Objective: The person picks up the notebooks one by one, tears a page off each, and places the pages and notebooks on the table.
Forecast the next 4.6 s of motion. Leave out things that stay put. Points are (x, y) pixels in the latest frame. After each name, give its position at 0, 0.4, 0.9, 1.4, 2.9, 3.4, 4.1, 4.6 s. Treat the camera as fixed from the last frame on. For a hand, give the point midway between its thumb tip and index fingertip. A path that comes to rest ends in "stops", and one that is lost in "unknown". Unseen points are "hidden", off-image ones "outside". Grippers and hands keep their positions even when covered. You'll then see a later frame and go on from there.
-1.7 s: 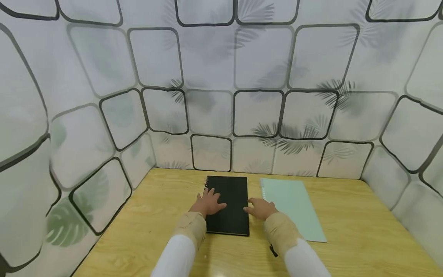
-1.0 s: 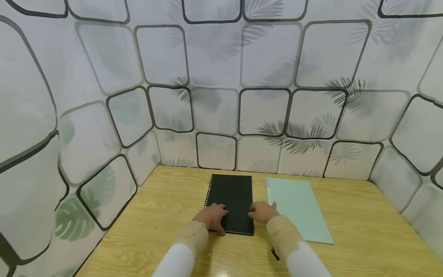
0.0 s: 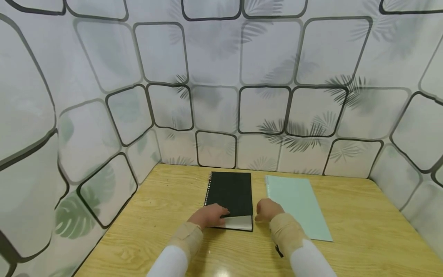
black spiral notebook: (230, 199) (229, 199) (229, 199) (216, 194) (210, 203) stops
left hand: (227, 217) (228, 214) (225, 205) (187, 190) (200, 202) unknown
right hand: (258, 217) (251, 220) (250, 221) (247, 221) (253, 225) (256, 226) (249, 184) (248, 188)

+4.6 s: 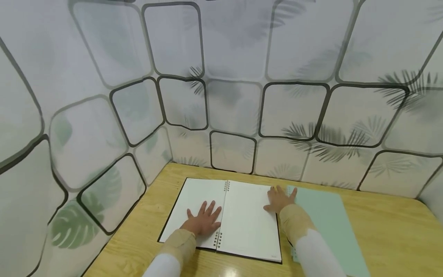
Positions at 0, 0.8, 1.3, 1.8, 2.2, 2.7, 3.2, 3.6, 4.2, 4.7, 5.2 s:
white notebook page: (250, 219) (250, 219) (248, 218) (249, 218) (249, 219) (250, 221) (252, 223) (251, 224) (254, 226) stops
right hand: (266, 198) (267, 190) (269, 192) (268, 199) (271, 200) (272, 202) (271, 200) (271, 202) (275, 207) (271, 224) (273, 229)

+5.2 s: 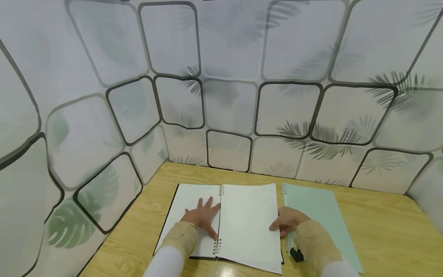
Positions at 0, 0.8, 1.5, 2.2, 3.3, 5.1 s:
white notebook page: (250, 224) (251, 221) (252, 221) (255, 220) (268, 231) hidden
right hand: (269, 226) (272, 228) (272, 230) (277, 229) (289, 234) unknown

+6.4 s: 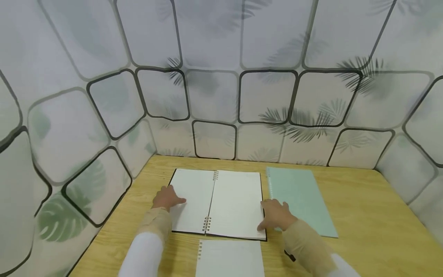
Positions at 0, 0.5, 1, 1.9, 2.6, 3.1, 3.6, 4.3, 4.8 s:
black spiral notebook: (211, 203) (212, 202) (211, 203) (212, 201) (236, 203) (241, 203) (236, 201) stops
left hand: (179, 196) (171, 205) (168, 204) (164, 188) (231, 182) (231, 196) (222, 201) (230, 196) (248, 204)
right hand: (259, 218) (259, 221) (259, 221) (259, 222) (259, 219) (266, 216) (251, 211) (263, 210) (293, 207)

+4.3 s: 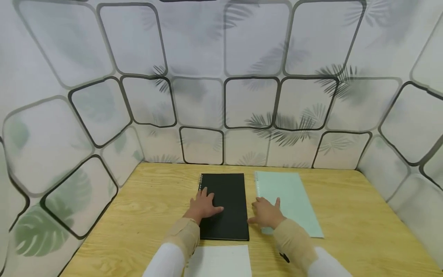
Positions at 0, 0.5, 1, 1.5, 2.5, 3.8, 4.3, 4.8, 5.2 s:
left hand: (218, 201) (236, 207) (255, 211) (263, 209) (268, 216) (284, 227) stops
right hand: (250, 213) (279, 209) (305, 216) (310, 224) (314, 221) (317, 227) stops

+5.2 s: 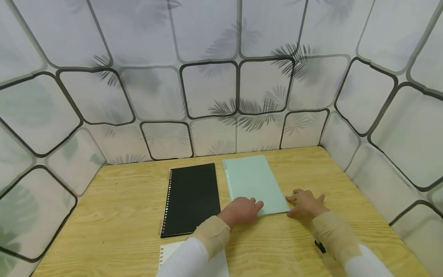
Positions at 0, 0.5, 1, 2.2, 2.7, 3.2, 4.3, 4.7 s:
mint green spiral notebook: (254, 185) (254, 183) (251, 182) (227, 190) stops
left hand: (256, 210) (256, 208) (244, 195) (178, 210) (181, 207) (224, 192) (223, 196) unknown
right hand: (287, 206) (284, 203) (280, 199) (276, 207) (276, 207) (275, 204) (262, 178) (261, 174)

